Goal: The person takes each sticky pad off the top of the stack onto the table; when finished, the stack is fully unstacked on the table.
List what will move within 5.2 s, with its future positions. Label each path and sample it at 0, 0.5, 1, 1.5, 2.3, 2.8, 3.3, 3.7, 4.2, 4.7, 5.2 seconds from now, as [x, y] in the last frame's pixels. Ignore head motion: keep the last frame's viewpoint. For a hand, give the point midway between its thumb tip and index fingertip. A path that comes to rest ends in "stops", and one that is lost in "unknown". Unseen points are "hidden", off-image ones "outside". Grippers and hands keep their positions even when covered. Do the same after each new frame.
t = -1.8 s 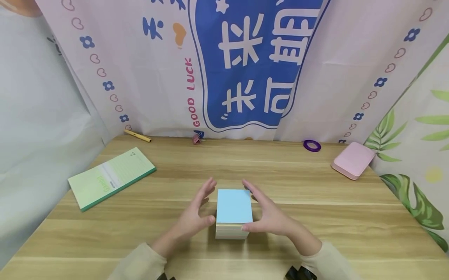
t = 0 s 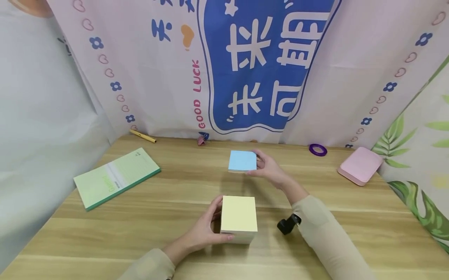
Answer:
blue sticky pad: [243, 161] [223, 158] [218, 159] stops
yellow sticky pad: [239, 214] [239, 214] [239, 214] [239, 214] [239, 214] [240, 213] [263, 210] [273, 184] [252, 162] [247, 161] [245, 161]
right hand: [243, 161] [223, 157] [218, 157] [223, 154] [244, 191] [241, 213] [262, 208] [270, 185] [251, 162] [246, 159] [248, 156]

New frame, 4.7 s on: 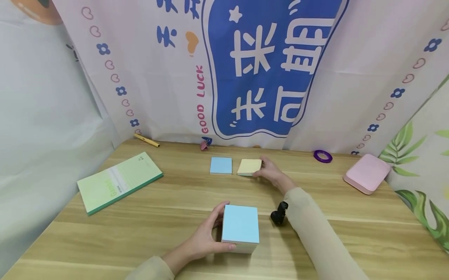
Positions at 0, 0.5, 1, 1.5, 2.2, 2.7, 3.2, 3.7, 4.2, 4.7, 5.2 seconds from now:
blue sticky pad: [241, 224] [241, 224] [241, 224] [241, 221] [265, 213] [285, 175] [282, 169] stops
right hand: [249, 165] [251, 161] [255, 181] [244, 217] [266, 214] [286, 177] [284, 169] [284, 170] [288, 171] [266, 188] [244, 219]

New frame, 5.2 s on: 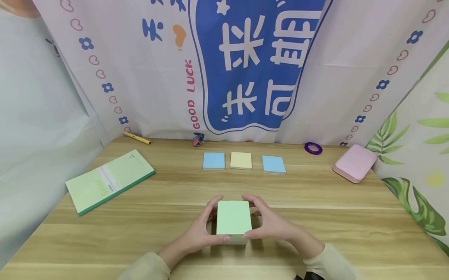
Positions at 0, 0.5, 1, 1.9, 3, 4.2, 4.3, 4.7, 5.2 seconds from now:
green sticky pad: [234, 217] [245, 214] [269, 193] [306, 162] [301, 167] stops
pink sticky pad: hidden [232, 219] [232, 219] [232, 219] [232, 219] [234, 219] [234, 219] [237, 219] [257, 200]
right hand: [237, 213] [249, 213] [274, 193] [309, 163] [302, 161] [235, 215] [234, 217] [241, 219] [261, 198]

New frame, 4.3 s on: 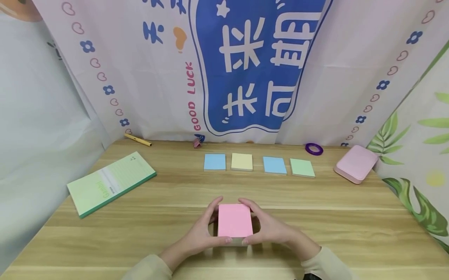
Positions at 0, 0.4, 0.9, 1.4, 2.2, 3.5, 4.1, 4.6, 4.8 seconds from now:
pink sticky pad: [235, 220] [238, 220] [258, 201] [232, 180] [219, 186] stops
yellow sticky pad: hidden [230, 223] [230, 223] [230, 223] [230, 223] [234, 223] [256, 203] [252, 184] [254, 186]
right hand: [235, 218] [242, 220] [262, 199] [236, 178] [224, 181] [237, 222] [256, 203] [253, 184] [254, 184]

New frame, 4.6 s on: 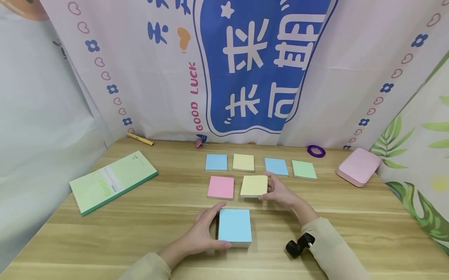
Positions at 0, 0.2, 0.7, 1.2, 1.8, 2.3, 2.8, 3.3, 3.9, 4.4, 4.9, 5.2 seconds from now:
blue sticky pad: [235, 226] [235, 226] [235, 226] [235, 226] [235, 224] [249, 218] [267, 199] [290, 184] [294, 192] stops
right hand: [255, 185] [256, 185] [262, 186] [250, 203] [238, 222] [251, 214] [269, 197] [293, 185] [296, 191] [297, 193] [274, 198] [247, 214]

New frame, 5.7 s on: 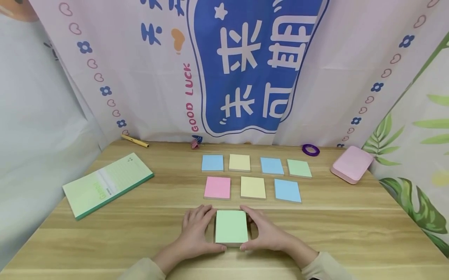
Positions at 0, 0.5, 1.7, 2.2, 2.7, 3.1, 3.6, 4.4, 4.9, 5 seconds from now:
green sticky pad: [232, 226] [242, 219] [323, 187] [324, 192] stops
right hand: [235, 223] [242, 218] [324, 188] [326, 192] [327, 194] [305, 184] [256, 197] [233, 226] [235, 225] [237, 222]

